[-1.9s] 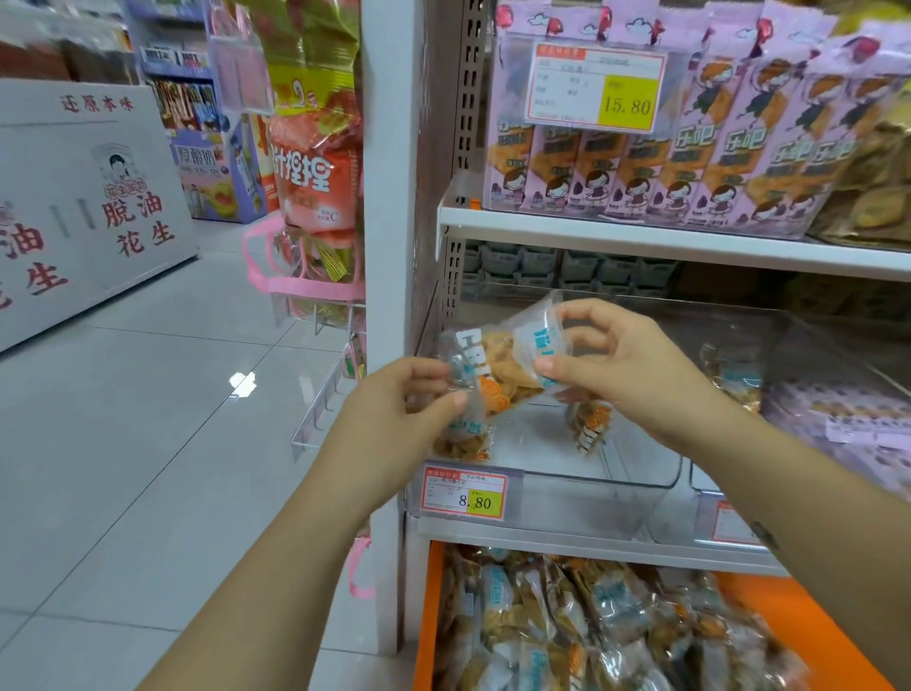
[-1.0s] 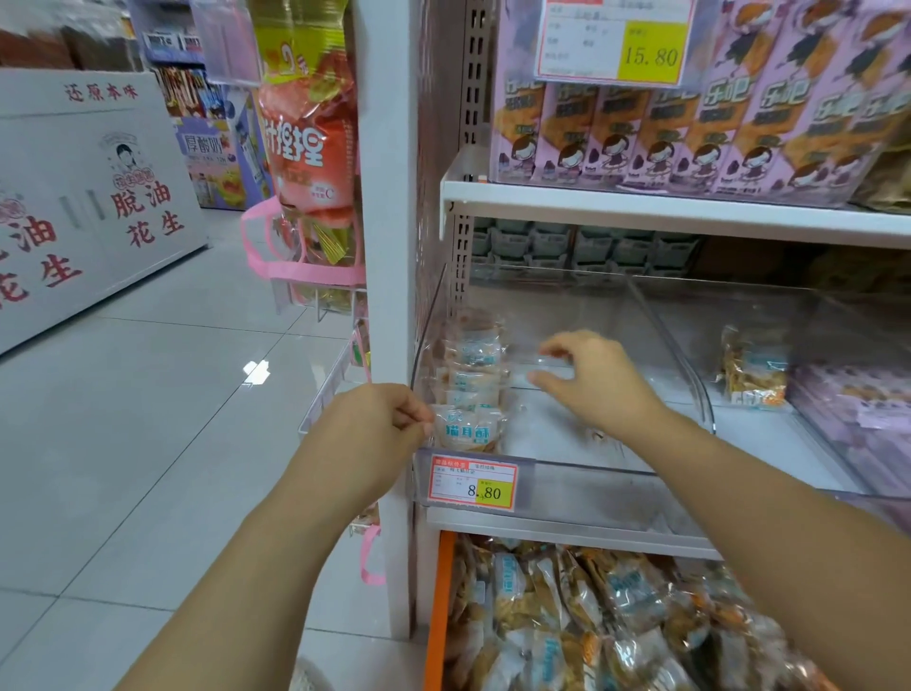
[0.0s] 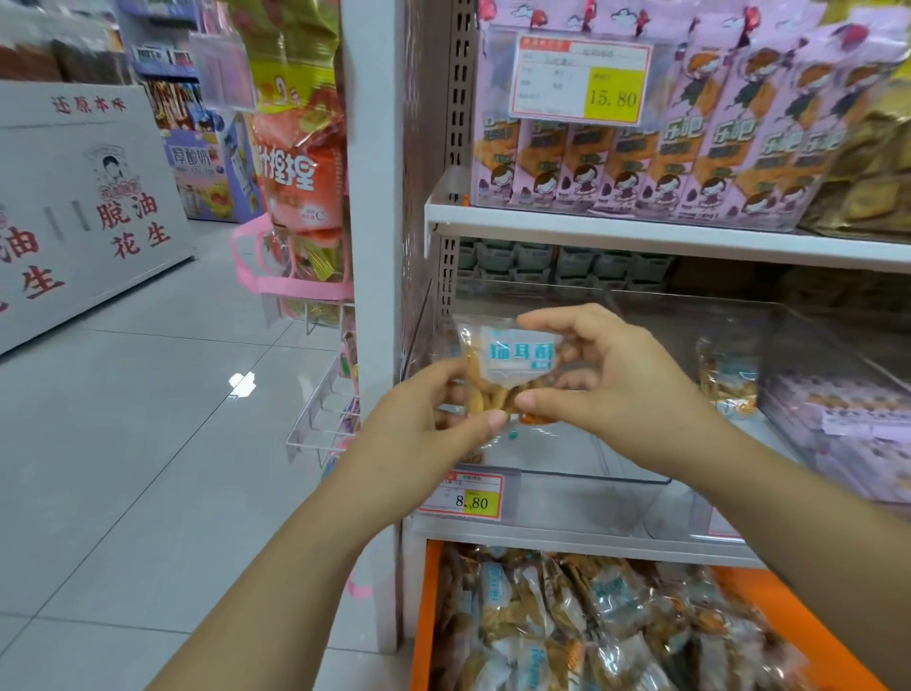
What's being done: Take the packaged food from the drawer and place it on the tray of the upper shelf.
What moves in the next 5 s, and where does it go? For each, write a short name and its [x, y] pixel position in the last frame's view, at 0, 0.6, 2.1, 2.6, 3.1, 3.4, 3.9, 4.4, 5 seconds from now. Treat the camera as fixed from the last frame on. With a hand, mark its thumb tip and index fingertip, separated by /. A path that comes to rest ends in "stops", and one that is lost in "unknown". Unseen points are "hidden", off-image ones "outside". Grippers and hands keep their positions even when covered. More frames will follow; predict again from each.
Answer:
clear snack packet with teal label: [508, 373] [465, 434] [449, 431] stops
bunch of clear snack packets: hidden hidden [610, 600] [604, 590] [606, 603] [611, 605] [663, 642] [783, 631] outside
left hand: [512, 411]/[505, 358] [410, 431]/[419, 422] [579, 635]/[547, 566] [581, 611]/[554, 565] [568, 659]/[555, 573] [574, 645]/[567, 577] outside/[631, 629] [691, 687]/[750, 631] [829, 399]/[870, 316]
right hand: [512, 395]/[515, 318] [468, 444]/[474, 424] [652, 643]/[651, 597] [623, 602]/[634, 594] [634, 615]/[649, 600] [642, 620]/[651, 600] [688, 684]/[686, 653] [831, 690]/[816, 669] outside

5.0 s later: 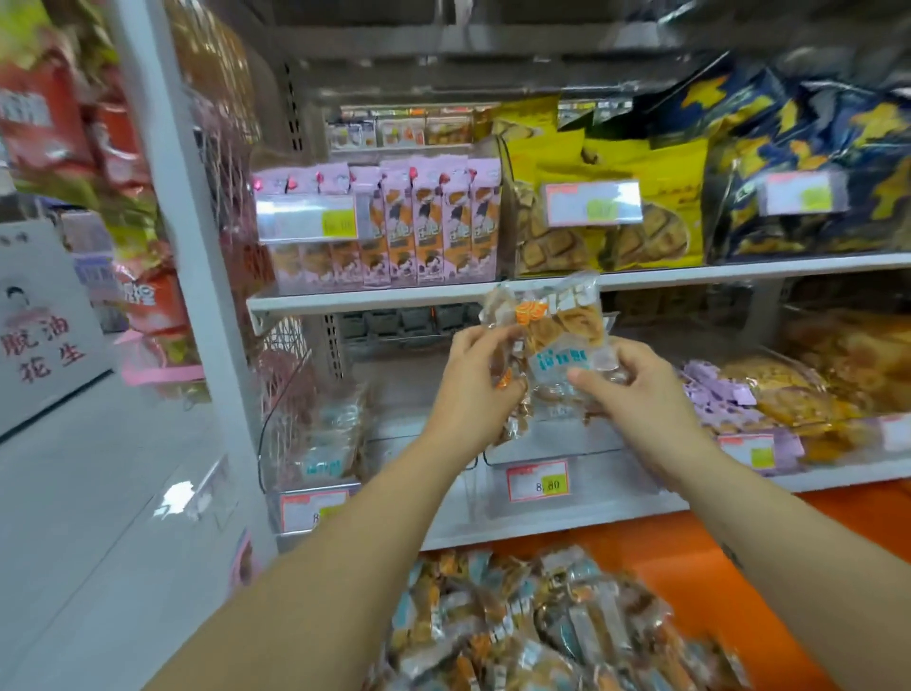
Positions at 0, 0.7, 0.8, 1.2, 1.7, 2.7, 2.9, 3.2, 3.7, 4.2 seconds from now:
bunch of clear snack packets: [552, 349] [548, 396] [545, 401] [557, 364] [537, 377] [507, 403] [503, 413] [459, 404] [383, 397] [396, 386]
left hand: [518, 378]/[526, 323] [529, 399]/[524, 380] [518, 393]/[519, 377] [509, 374]/[498, 337] [493, 380]/[507, 378] [490, 382]/[504, 373] [470, 382]/[495, 377] [451, 430]/[451, 376] [388, 424]/[378, 365] [342, 403]/[342, 365]
right hand: [559, 366]/[565, 356] [560, 404]/[575, 393] [560, 389]/[574, 377] [587, 369]/[603, 328] [561, 404]/[532, 360] [536, 409]/[505, 395] [507, 430]/[506, 384] [454, 420]/[452, 360] [378, 414]/[372, 357] [385, 389]/[396, 349]

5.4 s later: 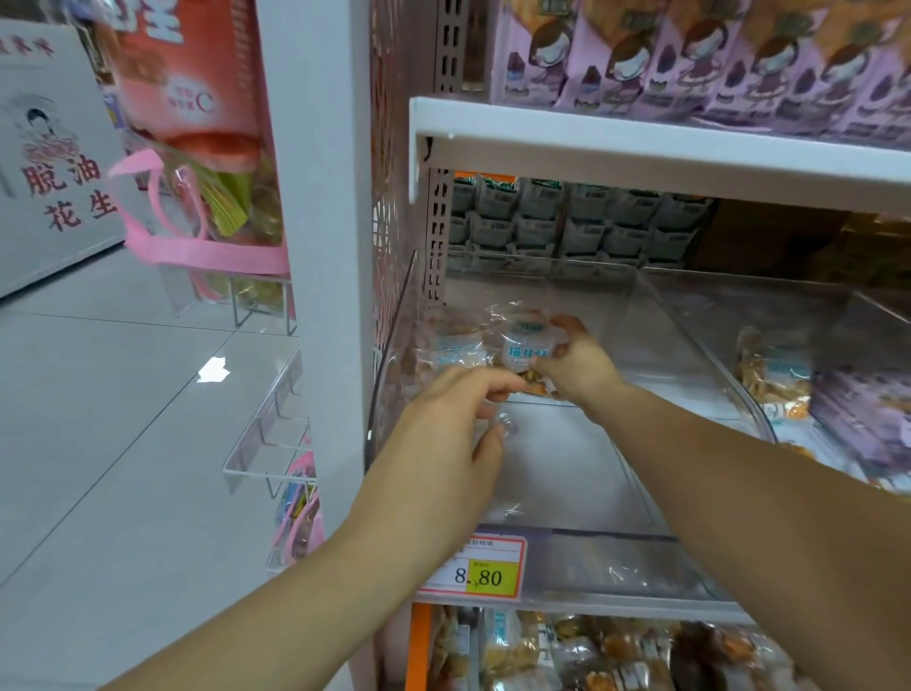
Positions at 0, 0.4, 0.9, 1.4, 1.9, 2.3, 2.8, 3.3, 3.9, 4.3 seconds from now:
left hand: [501, 419]/[543, 378] [498, 420]/[537, 375] [537, 424]/[582, 383] [889, 467]/[908, 440] [823, 525]/[779, 490] outside outside outside outside outside
right hand: [534, 361]/[547, 318] [532, 359]/[561, 346] [626, 353]/[620, 297] outside outside outside outside outside outside outside

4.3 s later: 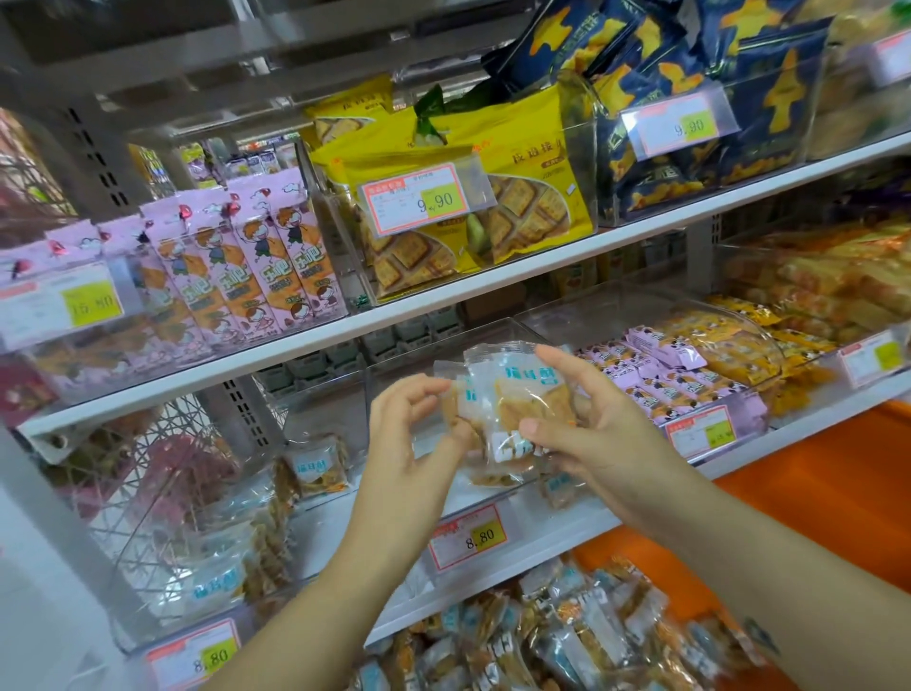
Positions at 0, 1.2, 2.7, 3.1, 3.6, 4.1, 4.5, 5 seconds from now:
pair of clear snack packets: [510, 403] [292, 550] [334, 430] [347, 439] [361, 450] [355, 452] [366, 450] hidden
left hand: [478, 424]/[468, 389] [324, 569]/[227, 432] [331, 440]/[323, 397] [345, 444]/[345, 407] [361, 441]/[363, 413] [350, 431]/[342, 394] [368, 471]/[376, 423] [354, 422]/[364, 407]
right hand: [514, 428]/[526, 347] [309, 575]/[277, 481] [344, 449]/[336, 410] [344, 450]/[334, 415] [345, 450]/[333, 417] [346, 448]/[338, 416] [349, 447]/[345, 414] [472, 460]/[463, 425]

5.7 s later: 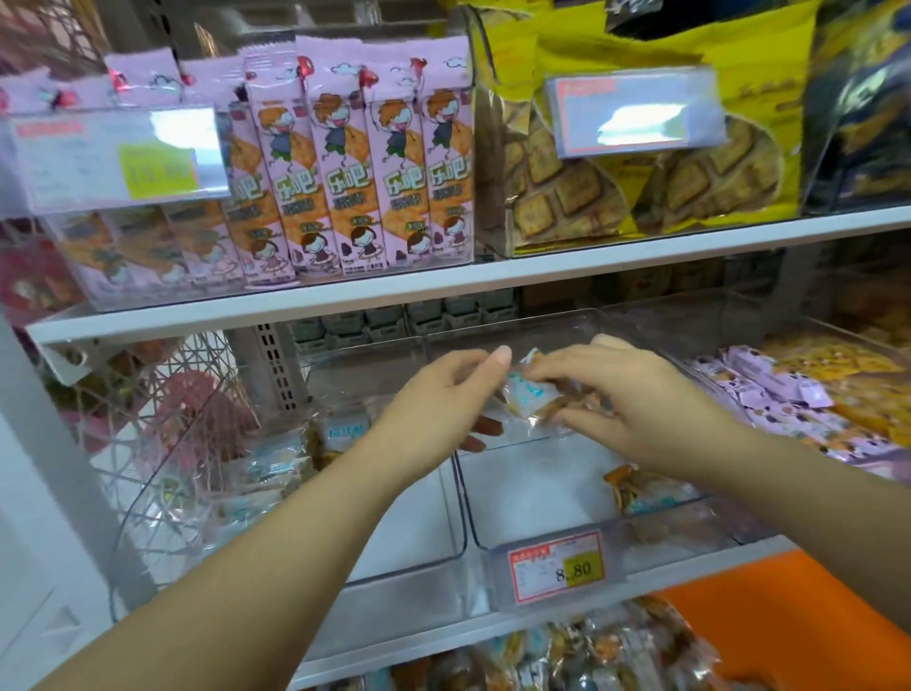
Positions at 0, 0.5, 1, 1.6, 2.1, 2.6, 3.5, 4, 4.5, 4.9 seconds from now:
clear snack packet with teal label: [531, 389] [514, 384] [514, 404] [633, 466] [537, 500] [348, 443] [350, 469] [359, 463] [353, 473] [342, 466]
clear snack packet with teal label: [651, 492] [634, 493] [650, 373] [685, 425] [561, 489] [352, 440] [350, 471] [359, 466] [352, 476] [342, 470]
left hand: [507, 352]/[498, 350] [499, 375]/[492, 365] [499, 395]/[497, 379] [644, 391]/[646, 411] [544, 495]/[525, 444] [347, 445]/[339, 401] [341, 459]/[373, 385] [314, 453]/[372, 408] [321, 457]/[376, 410] [397, 615]/[428, 578]
right hand: [544, 409]/[519, 369] [623, 498]/[601, 439] [635, 378]/[645, 349] [648, 434]/[697, 400] [597, 471]/[636, 455] [436, 449]/[432, 403] [422, 471]/[406, 428] [421, 471]/[403, 429] [415, 476]/[409, 419] [500, 655]/[481, 644]

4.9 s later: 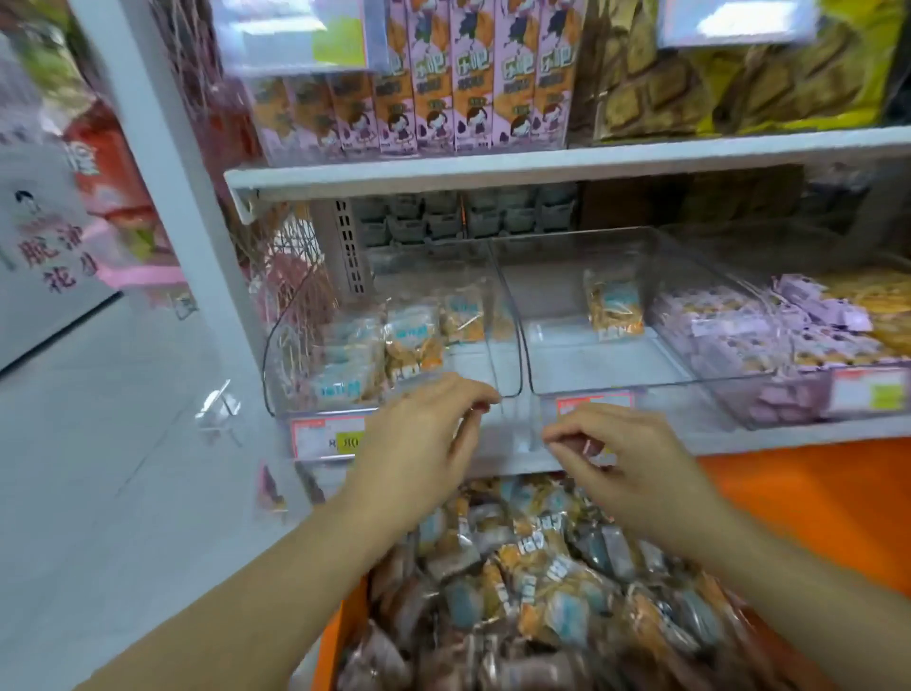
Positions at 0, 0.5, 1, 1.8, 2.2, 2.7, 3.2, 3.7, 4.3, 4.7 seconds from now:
bunch of clear snack packets: hidden [542, 612] [543, 616] [534, 627] [526, 633] [520, 525] [495, 286] [445, 327] [456, 318] [461, 286]
left hand: [477, 412]/[498, 398] [464, 592]/[460, 550] [523, 628]/[510, 603] [523, 684]/[520, 656] [498, 648]/[499, 650] [477, 535]/[470, 551] [423, 306]/[433, 305] [408, 333]/[399, 350] [405, 333]/[395, 371] [354, 338]/[380, 317]
right hand: [548, 451]/[534, 444] [615, 662]/[589, 568] [595, 628]/[573, 584] [557, 616]/[552, 597] [569, 583]/[560, 586] [576, 490]/[582, 483] [555, 297]/[560, 271] [480, 331]/[482, 309] [516, 278]/[509, 290] [560, 234]/[545, 256]

